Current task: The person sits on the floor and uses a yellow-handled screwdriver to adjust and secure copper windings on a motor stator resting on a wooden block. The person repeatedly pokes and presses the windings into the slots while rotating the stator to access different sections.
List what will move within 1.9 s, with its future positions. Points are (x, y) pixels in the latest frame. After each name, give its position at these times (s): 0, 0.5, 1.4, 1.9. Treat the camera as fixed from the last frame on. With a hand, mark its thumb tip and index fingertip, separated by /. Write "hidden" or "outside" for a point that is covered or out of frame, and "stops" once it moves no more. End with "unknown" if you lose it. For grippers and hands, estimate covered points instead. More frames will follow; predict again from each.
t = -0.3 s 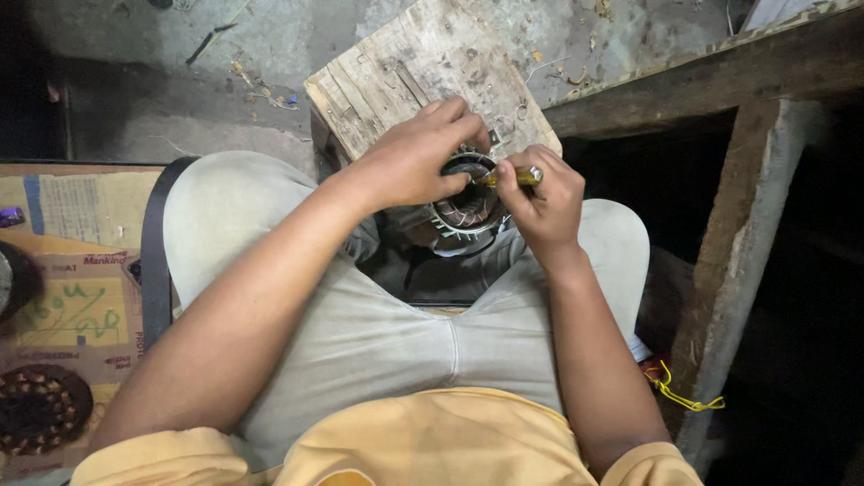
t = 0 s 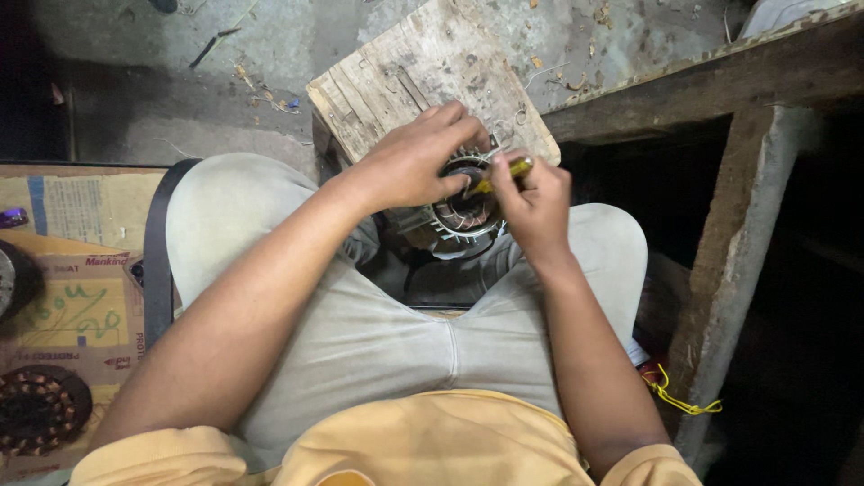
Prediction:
yellow-handled screwdriver: (497, 177) (583, 198) (615, 142) (564, 166)
left hand: (462, 184)/(480, 142) (459, 187)/(479, 138) (471, 200)/(467, 187) (486, 179)/(479, 166)
right hand: (497, 158)/(495, 174) (603, 151)/(587, 194) (636, 144)/(615, 135) (581, 144)/(558, 164)

